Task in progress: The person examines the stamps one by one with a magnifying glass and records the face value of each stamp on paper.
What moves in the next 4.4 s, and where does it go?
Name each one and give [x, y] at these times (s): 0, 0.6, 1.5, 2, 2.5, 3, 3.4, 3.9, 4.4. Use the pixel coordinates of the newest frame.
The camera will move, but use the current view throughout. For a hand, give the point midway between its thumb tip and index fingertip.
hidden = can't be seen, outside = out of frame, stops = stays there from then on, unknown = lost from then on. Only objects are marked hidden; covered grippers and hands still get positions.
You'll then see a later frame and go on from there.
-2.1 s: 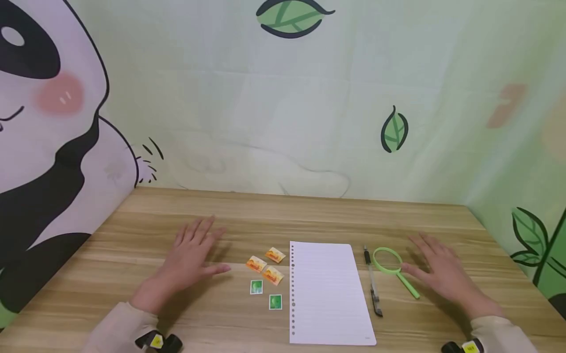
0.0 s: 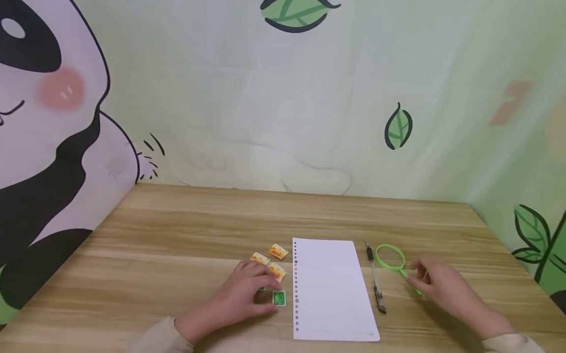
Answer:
green magnifying glass: [400, 269] [400, 268] [408, 261] [398, 240] [365, 247] [337, 267] [317, 285] [306, 300] [302, 307]
right hand: [394, 269] [397, 276] [406, 268] [397, 251] [369, 255] [345, 272] [329, 285] [318, 296] [314, 302]

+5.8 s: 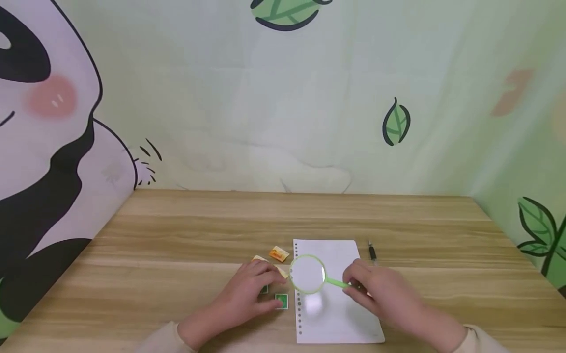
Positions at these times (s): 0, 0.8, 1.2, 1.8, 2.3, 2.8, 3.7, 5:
green magnifying glass: [325, 279] [372, 248] [390, 250] [405, 257] [408, 262] stops
left hand: [281, 285] [301, 271] [298, 273] stops
right hand: [338, 280] [375, 256] [390, 258] [402, 264] [405, 267] [408, 266] [373, 248] [360, 255]

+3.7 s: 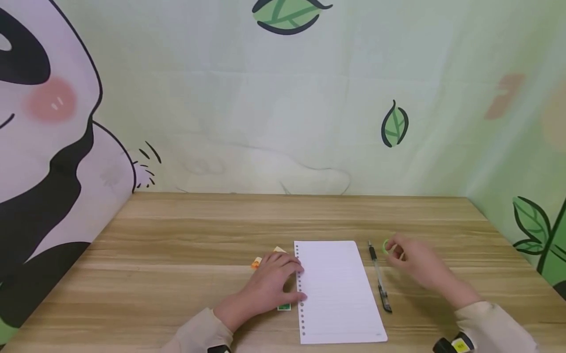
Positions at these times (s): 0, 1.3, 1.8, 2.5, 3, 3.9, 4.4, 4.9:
black and clear pen: [379, 277] [380, 278] [383, 264] [363, 252] [376, 243] [377, 230] [361, 235] [345, 240]
right hand: [374, 248] [361, 255] [364, 245] [356, 240] [351, 237] [342, 229] [322, 234] [310, 237]

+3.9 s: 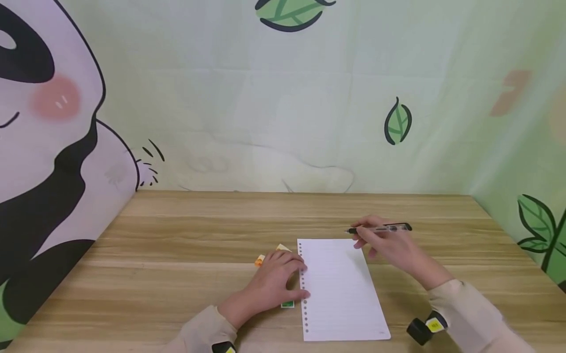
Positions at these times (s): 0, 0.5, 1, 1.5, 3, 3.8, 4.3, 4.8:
black and clear pen: [380, 228] [364, 233] [348, 238] [348, 250] [349, 257] stops
right hand: [345, 227] [325, 232] [312, 235] [310, 247] [313, 255] stops

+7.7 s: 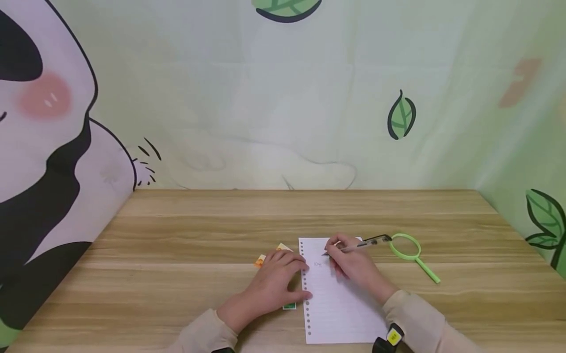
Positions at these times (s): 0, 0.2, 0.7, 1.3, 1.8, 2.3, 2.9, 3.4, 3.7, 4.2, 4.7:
black and clear pen: [358, 245] [360, 245] [372, 240] [380, 248] [376, 261] [389, 264] [392, 272] [394, 283] [393, 287] [393, 291] [392, 293]
left hand: [304, 273] [304, 273] [304, 273] [304, 274] [301, 268] [288, 262] [283, 264] [283, 266] stops
right hand: [320, 244] [322, 241] [330, 234] [340, 233] [357, 233] [369, 225] [369, 232] [370, 241] [368, 246] [366, 251] [364, 253]

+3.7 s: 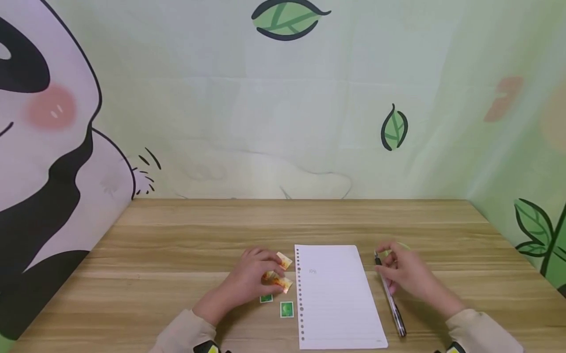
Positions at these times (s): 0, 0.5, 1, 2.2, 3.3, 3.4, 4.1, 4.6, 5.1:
green magnifying glass: [410, 266] [410, 266] [410, 266] [410, 266] [412, 267] [412, 266] [404, 237] [368, 235] [334, 253]
right hand: [364, 254] [362, 258] [360, 261] [389, 248] [405, 269] [406, 269] [399, 245] [368, 240] [336, 256]

